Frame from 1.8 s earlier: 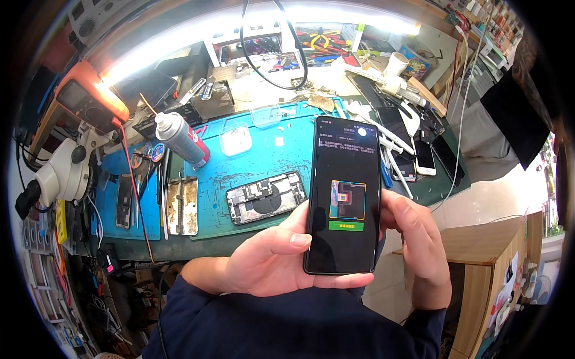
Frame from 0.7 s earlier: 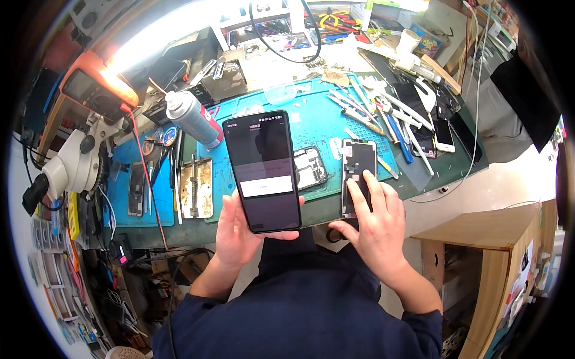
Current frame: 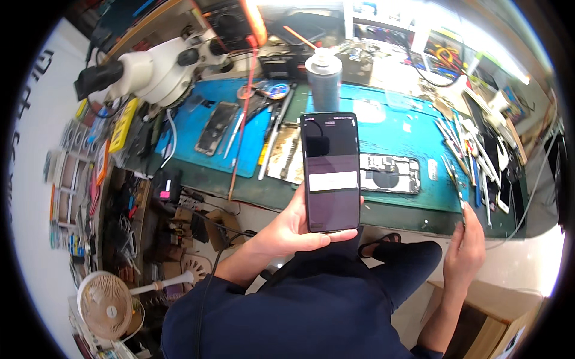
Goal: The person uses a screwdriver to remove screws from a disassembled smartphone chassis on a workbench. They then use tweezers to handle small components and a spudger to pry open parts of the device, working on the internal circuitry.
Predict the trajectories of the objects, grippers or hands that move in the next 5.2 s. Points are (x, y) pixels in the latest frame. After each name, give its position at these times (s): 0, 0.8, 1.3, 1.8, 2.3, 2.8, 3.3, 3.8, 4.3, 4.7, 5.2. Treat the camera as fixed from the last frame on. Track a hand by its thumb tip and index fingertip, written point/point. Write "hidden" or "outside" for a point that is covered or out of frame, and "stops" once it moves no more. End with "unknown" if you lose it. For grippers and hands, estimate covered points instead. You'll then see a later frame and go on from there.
black smartphone with lit screen: (332, 172) (298, 165) (283, 160) (218, 146) (212, 126) (220, 118) (232, 116) stops
replacement phone screen with green tab: (456, 184) (455, 185) (455, 186) (456, 187) (456, 187) (483, 200) (412, 219) (396, 214) (419, 205) (412, 195) (323, 165)
original phone screen assembly: (493, 153) (493, 153) (493, 153) (493, 153) (493, 153) (493, 153) (493, 153) (493, 153) (488, 149) (511, 161) (442, 203)
metal tweezers with yellow band: (471, 188) (471, 188) (471, 188) (471, 188) (471, 188) (471, 188) (471, 188) (453, 173) (457, 184) stops
left hand: (330, 240)/(334, 167) (308, 230)/(302, 160) (297, 216)/(284, 154) (171, 167)/(217, 142) (174, 131)/(212, 126) (206, 113)/(198, 122) (388, 215)/(414, 191) (393, 217)/(403, 190) (424, 211)/(423, 174) (413, 189)/(416, 157) (310, 145)/(309, 124)
right hand: (463, 225)/(467, 204) (461, 225)/(464, 204) (463, 223)/(465, 202) (464, 224)/(468, 202) (468, 226)/(470, 203) (495, 226)/(497, 212) (416, 253)/(417, 241) (454, 200)/(456, 185) (479, 154)/(491, 151) (514, 145)/(514, 140) (423, 233)/(432, 216)

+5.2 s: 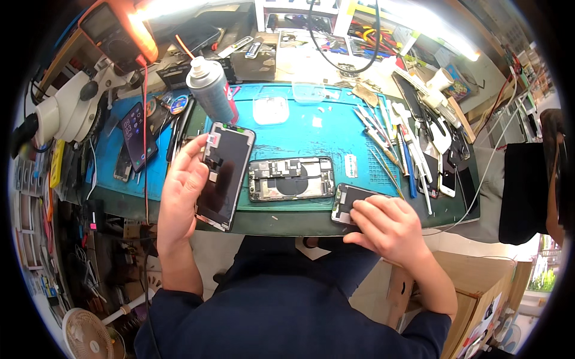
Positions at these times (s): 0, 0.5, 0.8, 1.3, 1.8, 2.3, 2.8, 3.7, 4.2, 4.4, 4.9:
replacement phone screen with green tab: (224, 176) (226, 206) (257, 189) (270, 162) (266, 166) (266, 166) (266, 166) (263, 154) stops
original phone screen assembly: (361, 206) (362, 210) (362, 210) (362, 210) (366, 204) (300, 213) (315, 200) (307, 201) (303, 192) (305, 190) (298, 192)
open smartphone chassis: (291, 179) (290, 175) (415, 109) (424, 120) stops
gold precision screwdriver: (381, 145) (381, 145) (381, 145) (381, 145) (381, 145) (381, 145) (381, 145) (370, 160) (412, 164) (390, 164) (385, 176)
left hand: (202, 161)/(207, 133) (206, 195)/(216, 163) (259, 167)/(260, 153) (281, 165)/(268, 129) (320, 228)/(321, 185) (300, 190)/(313, 188) (317, 229)/(331, 173) (242, 177)/(245, 140) (287, 216)/(304, 173) (289, 213)/(310, 175) (323, 223)/(332, 194)
right hand: (350, 232)/(358, 213) (322, 193)/(303, 147) (418, 134)/(433, 105) (429, 132)/(445, 117) (371, 227)/(382, 180) (352, 175)/(364, 160) (416, 136)/(414, 131) (371, 170)/(372, 160) (408, 152)/(396, 140) (380, 160)/(392, 127) (371, 180)/(404, 148)

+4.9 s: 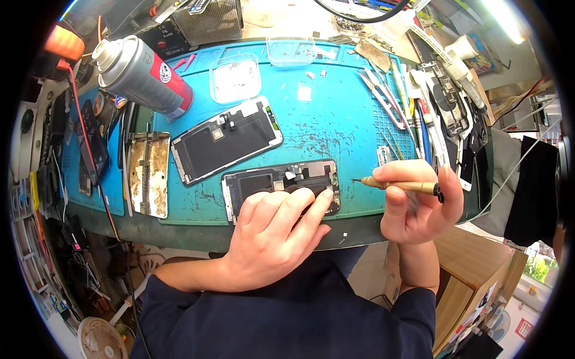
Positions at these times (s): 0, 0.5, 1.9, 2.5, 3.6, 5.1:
gold precision screwdriver: (401, 186) (400, 185) (386, 194) (382, 191) (376, 210) (372, 213)
left hand: (313, 227)/(325, 195) (312, 228)/(330, 193) (313, 224)/(328, 197) (316, 225)/(329, 196) (317, 224)/(323, 195) (314, 209)/(335, 174)
right hand: (380, 189)/(439, 160) (382, 192)/(439, 155) (371, 200)/(420, 177) (371, 196)/(419, 172) (363, 211)/(408, 190) (354, 214)/(383, 214)

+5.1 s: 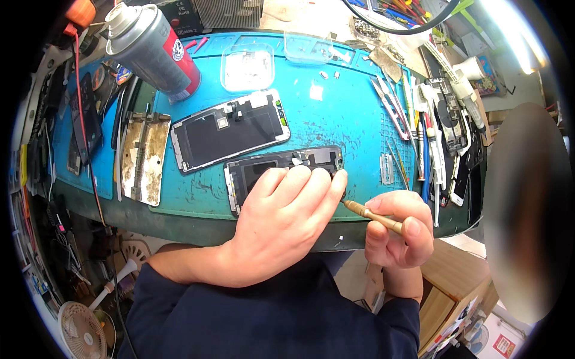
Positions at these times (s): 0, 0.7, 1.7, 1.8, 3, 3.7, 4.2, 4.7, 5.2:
original phone screen assembly: (286, 177) (283, 177) (284, 179) (284, 179) (306, 187) (285, 177) (285, 175) (285, 173) (302, 175)
gold precision screwdriver: (376, 218) (370, 209) (355, 230) (356, 230) (385, 219) (384, 206) (383, 204) (397, 231) (451, 206)
left hand: (312, 209)/(337, 176) (298, 219)/(321, 194) (323, 214)/(330, 201) (322, 213)/(327, 201) (314, 125)/(312, 122) (310, 221)/(331, 195) (309, 221)/(331, 193) (326, 214)/(339, 193) (300, 133)/(304, 126)
right hand: (354, 218)/(387, 220) (363, 213)/(387, 193) (372, 226)/(399, 211) (375, 226)/(403, 211) (357, 209)/(392, 195) (373, 201)/(399, 172) (371, 198)/(405, 169) (376, 221)/(429, 204) (425, 177)/(472, 151)

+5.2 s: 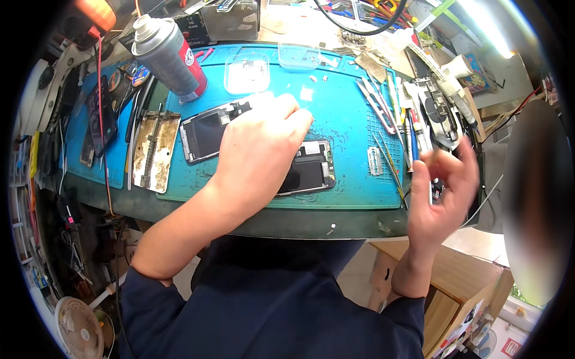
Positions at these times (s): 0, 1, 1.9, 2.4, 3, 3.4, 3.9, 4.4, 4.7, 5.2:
replacement phone screen with green tab: (216, 129) (216, 129) (216, 129) (216, 129) (216, 129) (216, 129) (216, 129) (216, 129) (216, 129) (237, 127)
original phone screen assembly: (296, 169) (280, 169) stops
gold precision screwdriver: (437, 187) (380, 157) stops
metal tweezers with yellow band: (393, 172) (416, 196) (403, 169) stops
thin metal scalpel: (380, 146) (400, 135) (379, 119) (383, 121) (378, 115) stops
earpiece speaker with flex cable: (326, 169) hidden hidden hidden (328, 169) (322, 184) (368, 182) (345, 112) stops
left hand: (294, 131)/(298, 125) (305, 205)/(328, 172) (326, 197)/(336, 160) (324, 194)/(336, 156) (318, 190)/(329, 139) (318, 211)/(311, 157) (328, 243)/(336, 225) (217, 198)/(186, 170) (204, 158)/(195, 124) (216, 158)/(213, 102)
right hand: (413, 166)/(454, 136) (415, 195)/(411, 182) (415, 176)/(412, 154) (422, 162)/(424, 150) (403, 180)/(408, 169) (396, 201)/(400, 188) (368, 196)/(376, 175) (352, 122)/(362, 107) (380, 163)/(387, 149) (377, 172)/(384, 145)

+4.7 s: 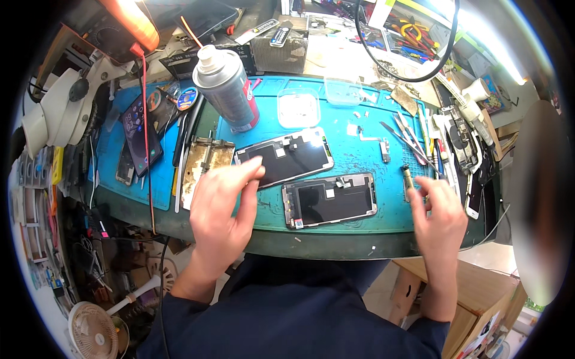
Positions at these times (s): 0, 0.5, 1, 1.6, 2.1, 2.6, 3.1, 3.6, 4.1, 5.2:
replacement phone screen with green tab: (285, 158) (289, 158) (284, 157) (293, 159) (310, 189) (324, 211) (322, 203) (317, 205) (329, 204) (320, 207)
original phone screen assembly: (329, 200) (329, 200) (332, 202) (388, 207) (452, 184) (458, 189) stops
metal tweezers with yellow band: (434, 198) (434, 198) (434, 198) (434, 198) (434, 198) (430, 199) (426, 200) (444, 243) (359, 249) (410, 232)
left hand: (261, 186)/(258, 156) (266, 185)/(268, 133) (265, 181)/(263, 130) (268, 189)/(277, 135) (296, 198)/(299, 171) (314, 221)/(326, 180) (304, 209)/(316, 176) (298, 237)/(314, 199) (322, 235)/(329, 181) (280, 230)/(320, 187)
right hand: (413, 190)/(420, 178) (410, 198)/(417, 175) (366, 218)/(367, 176) (423, 209)/(416, 199) (469, 205)/(470, 197) (409, 198)/(413, 188) (430, 204)/(438, 195) (449, 220)/(445, 209) (342, 238)/(354, 225) (387, 236)/(394, 218)

